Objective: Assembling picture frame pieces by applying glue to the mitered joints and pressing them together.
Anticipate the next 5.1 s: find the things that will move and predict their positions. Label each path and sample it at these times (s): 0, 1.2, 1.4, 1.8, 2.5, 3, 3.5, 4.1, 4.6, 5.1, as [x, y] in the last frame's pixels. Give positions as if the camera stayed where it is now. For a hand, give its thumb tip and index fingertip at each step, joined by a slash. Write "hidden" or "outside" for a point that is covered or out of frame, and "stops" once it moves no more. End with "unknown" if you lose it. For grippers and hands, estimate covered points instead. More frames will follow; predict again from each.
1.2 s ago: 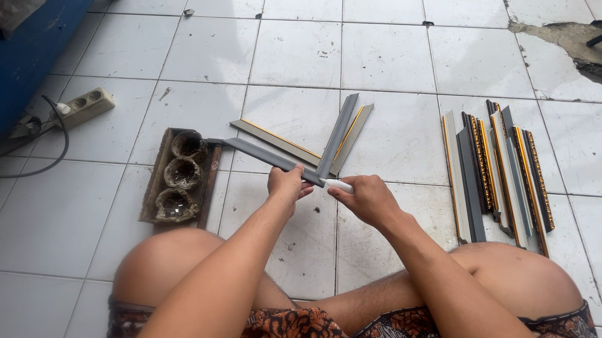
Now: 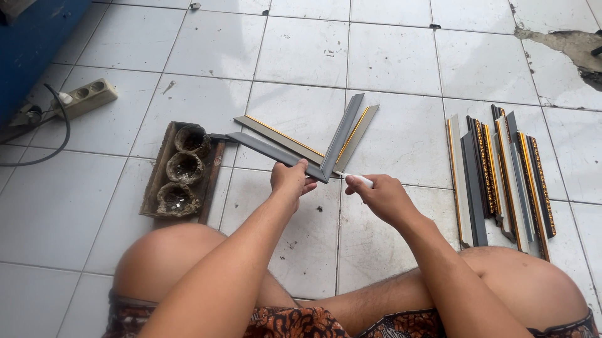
gray L-shaped frame piece with gold trim: [299, 163] [300, 163] [300, 162] [308, 164] [311, 161] [313, 161] [316, 160] [354, 145] [318, 140] [310, 143]
small white glue bottle: [358, 180] [405, 173] stops
left hand: [300, 162]/[286, 166] [302, 163]/[290, 165] [302, 161]/[288, 166] [309, 162]/[296, 167] [315, 161]/[302, 163] [315, 161]/[303, 163] [322, 159]/[311, 162] [332, 143]/[322, 147] [325, 156]/[321, 148] [318, 157]/[311, 150]
right hand: [353, 177]/[350, 188] [400, 182]/[406, 167] [414, 177]/[421, 157] [361, 159]/[351, 178] [340, 174]/[340, 189] [346, 167]/[343, 189] [362, 164]/[349, 188] [371, 155]/[359, 149] [351, 159]/[344, 159] [354, 157]/[344, 163]

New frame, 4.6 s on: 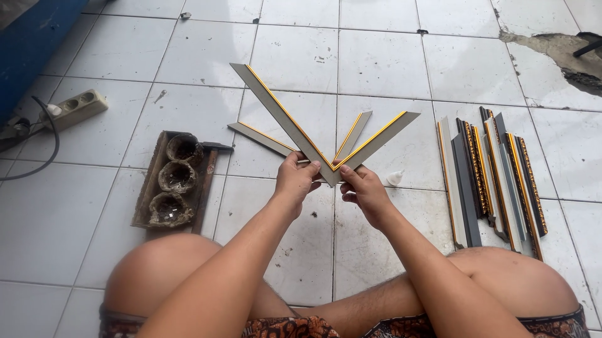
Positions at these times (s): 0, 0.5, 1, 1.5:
gray L-shaped frame piece with gold trim: [309, 148] [301, 151] [304, 151] [340, 127]
left hand: [316, 164]/[313, 157] [309, 165]/[303, 158] [311, 165]/[305, 159] [332, 176]/[328, 176]
right hand: [343, 167]/[335, 166] [345, 164]/[335, 171] [339, 167]/[337, 173] [374, 151]/[368, 151]

